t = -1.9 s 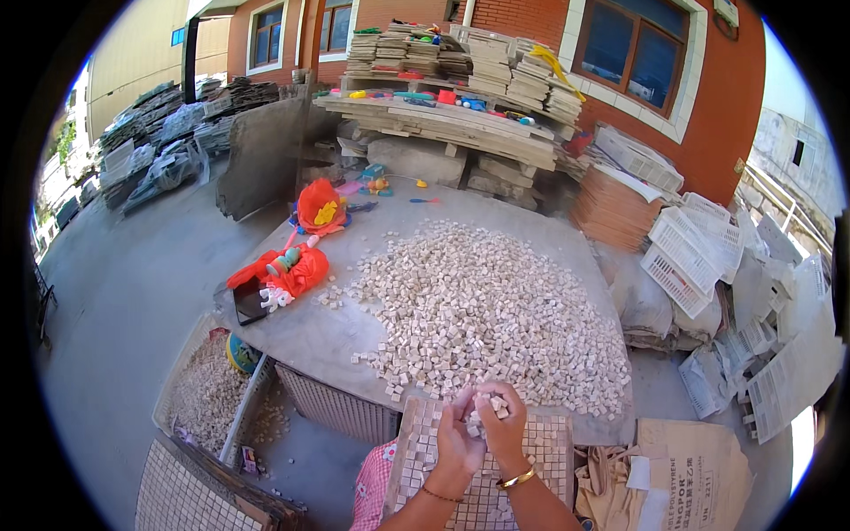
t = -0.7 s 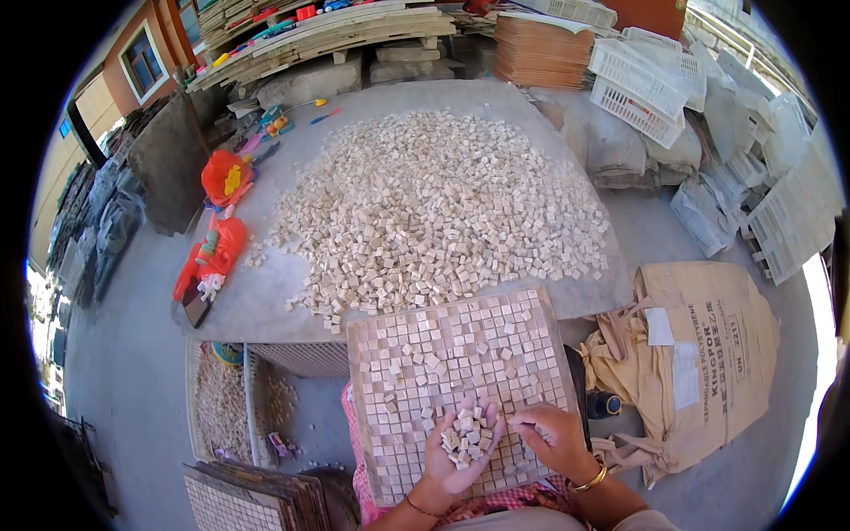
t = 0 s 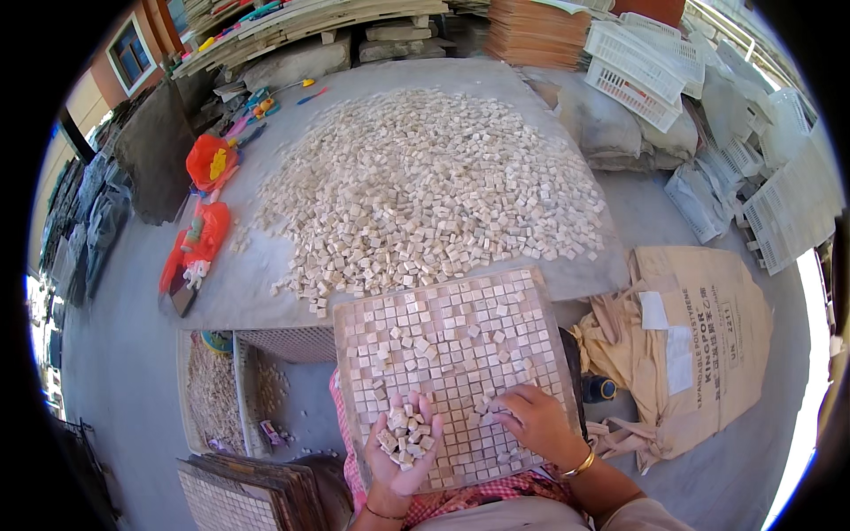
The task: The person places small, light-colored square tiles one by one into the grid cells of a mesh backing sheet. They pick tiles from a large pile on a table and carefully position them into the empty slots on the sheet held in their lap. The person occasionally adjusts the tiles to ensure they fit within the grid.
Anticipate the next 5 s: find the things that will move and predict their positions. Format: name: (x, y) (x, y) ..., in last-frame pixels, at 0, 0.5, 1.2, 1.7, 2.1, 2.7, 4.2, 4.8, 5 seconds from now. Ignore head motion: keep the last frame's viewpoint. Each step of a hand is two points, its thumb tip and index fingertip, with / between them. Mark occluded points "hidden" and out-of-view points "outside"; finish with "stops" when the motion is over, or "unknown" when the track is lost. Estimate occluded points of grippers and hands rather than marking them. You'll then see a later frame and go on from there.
handful of small light square tiles: (405, 435) (407, 435) (453, 442) (464, 446) (451, 439) (446, 434) (454, 428) (438, 423) (436, 427)
left hand: (379, 414)/(391, 395) (384, 415)/(398, 396) (433, 419)/(459, 404) (447, 421)/(476, 412) (431, 415)/(461, 393) (425, 411)/(450, 387) (432, 404)/(460, 381) (415, 403)/(442, 376) (415, 402)/(443, 376)
right hand: (495, 420)/(495, 404) (505, 394)/(501, 382) (468, 419)/(464, 405) (479, 424)/(467, 414) (495, 414)/(493, 408) (472, 455)/(472, 432) (467, 427)/(465, 410) (465, 388)/(456, 368) (454, 438)/(446, 420)

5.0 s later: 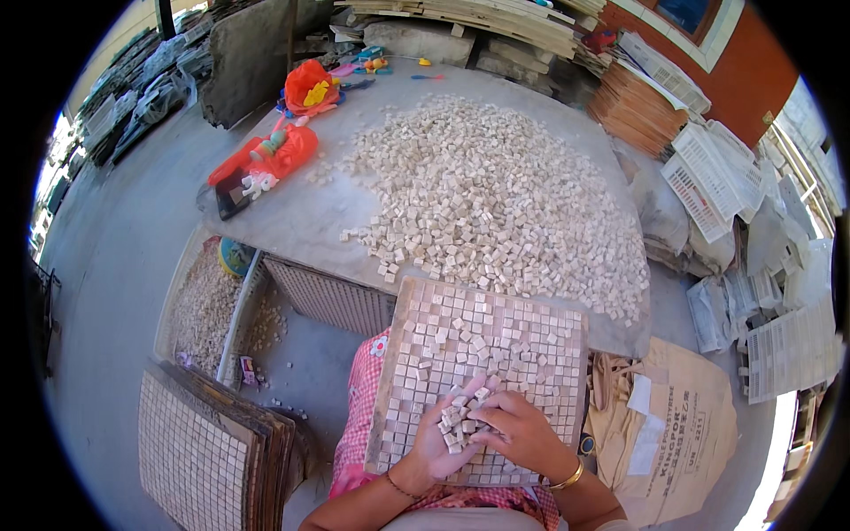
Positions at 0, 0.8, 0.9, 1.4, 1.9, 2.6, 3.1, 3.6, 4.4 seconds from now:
handful of small light square tiles: (460, 422) (468, 422) (469, 423) (474, 434) (471, 432) stops
left hand: (450, 394)/(482, 377) (459, 397)/(486, 382) (459, 397)/(487, 382) (466, 405)/(490, 406) (464, 398)/(496, 392) stops
right hand: (478, 436)/(479, 417) (501, 421)/(502, 416) (510, 419)/(510, 417) (491, 424)/(486, 409) (497, 425)/(499, 411) (508, 428)/(512, 420) (507, 433)/(507, 420) (556, 411)/(542, 411) (508, 428)/(511, 419)

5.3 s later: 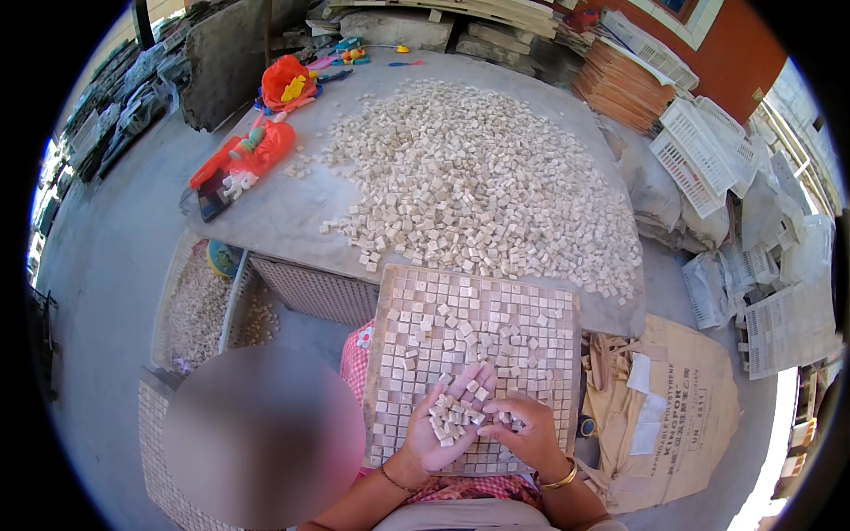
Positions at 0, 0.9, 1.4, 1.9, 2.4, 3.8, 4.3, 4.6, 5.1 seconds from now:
right hand: (482, 429)/(491, 413) (476, 416)/(476, 398) (500, 401)/(493, 392) (500, 410)/(489, 388) (500, 410)/(484, 392) (470, 430)/(471, 414) (494, 423)/(488, 413) (462, 434)/(470, 422) (479, 422)/(480, 415)

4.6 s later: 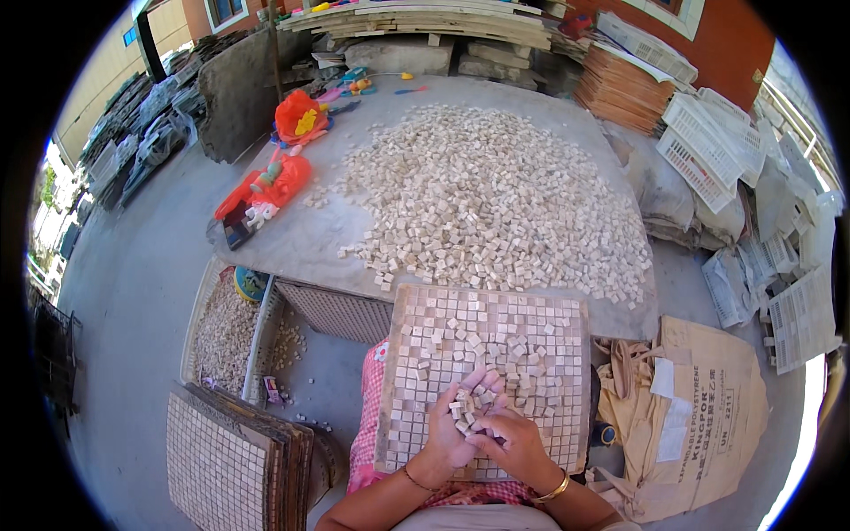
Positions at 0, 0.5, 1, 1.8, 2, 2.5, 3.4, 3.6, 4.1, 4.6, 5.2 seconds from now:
handful of small light square tiles: (469, 409) (473, 412) (477, 415) (477, 421) (479, 418) (480, 423) (482, 422) (482, 421) (484, 427) (487, 420) (489, 408)
left hand: (453, 383)/(484, 371) (462, 388)/(487, 375) (467, 391)/(494, 384) (476, 397)/(491, 384) (467, 392)/(491, 383) (465, 392)/(499, 389) (459, 385)/(506, 386) (457, 384)/(505, 386) (464, 390)/(510, 391) (462, 389)/(507, 385) (453, 388)/(498, 381)
right hand: (471, 439)/(479, 427) (488, 427)/(489, 422) (497, 428)/(497, 421) (527, 410)/(516, 408) (508, 419)/(512, 406) (500, 423)/(505, 406) (518, 425)/(514, 409) (549, 410)/(532, 417) (494, 420)/(495, 408) (495, 431)/(498, 417) (471, 443)/(477, 426)

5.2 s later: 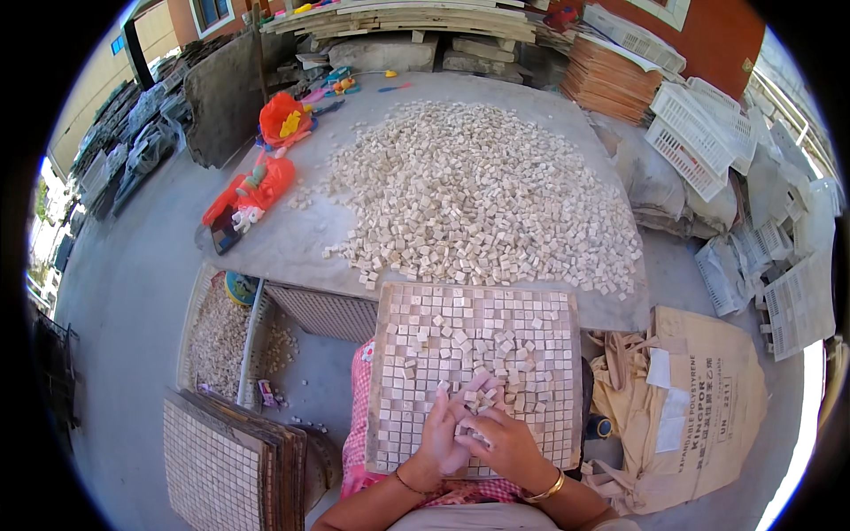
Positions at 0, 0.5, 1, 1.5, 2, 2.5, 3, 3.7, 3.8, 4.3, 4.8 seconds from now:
handful of small light square tiles: (478, 405) (477, 408) (474, 407) (476, 409) (476, 410) (480, 411) (472, 406) (462, 402) (456, 406) (421, 413) (445, 422)
left hand: (440, 386)/(487, 378) (452, 386)/(484, 372) (450, 388)/(482, 369) (453, 388)/(484, 371) (455, 390)/(484, 372) (456, 387)/(487, 372) (446, 384)/(478, 368) (433, 382)/(469, 367) (432, 385)/(467, 370) (396, 386)/(432, 370) (411, 390)/(461, 379)
right hand: (461, 441)/(467, 424) (494, 424)/(494, 413) (496, 421)/(497, 411) (489, 425)/(492, 406) (488, 424)/(490, 406) (503, 415)/(503, 402) (513, 413)/(505, 406) (470, 428)/(474, 412) (474, 427)/(477, 413) (481, 433)/(481, 423) (479, 416)/(481, 400)

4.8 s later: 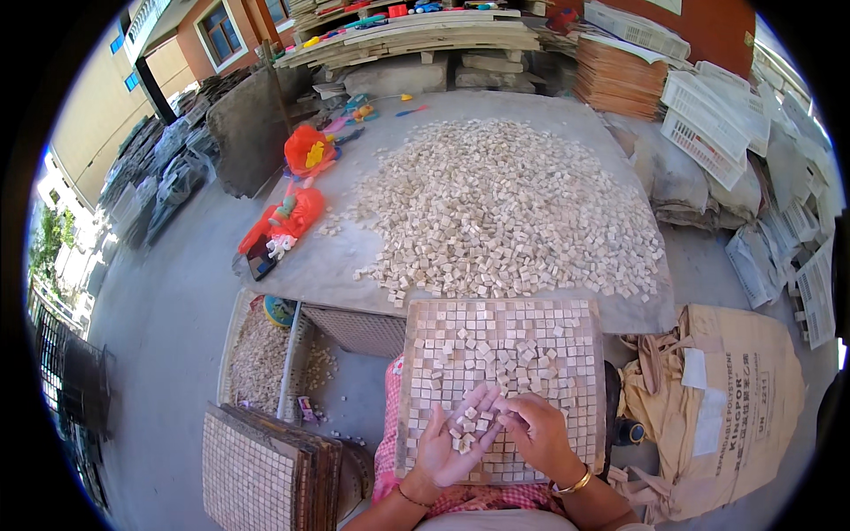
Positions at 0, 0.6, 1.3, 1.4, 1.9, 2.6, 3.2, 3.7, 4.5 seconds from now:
left hand: (436, 399)/(485, 388) (446, 401)/(493, 394) (458, 405)/(503, 404) (457, 405)/(502, 403) (450, 403)/(491, 399) (224, 355)/(245, 351) (445, 344)/(451, 333) (433, 343)/(443, 337) (432, 345)/(440, 340)
right hand: (501, 423)/(502, 407) (515, 407)/(510, 402) (493, 430)/(491, 422) (500, 424)/(498, 417) (499, 431)/(502, 410) (531, 397)/(532, 387) (429, 253)/(427, 231) (443, 223)/(443, 199) (455, 235)/(457, 214)

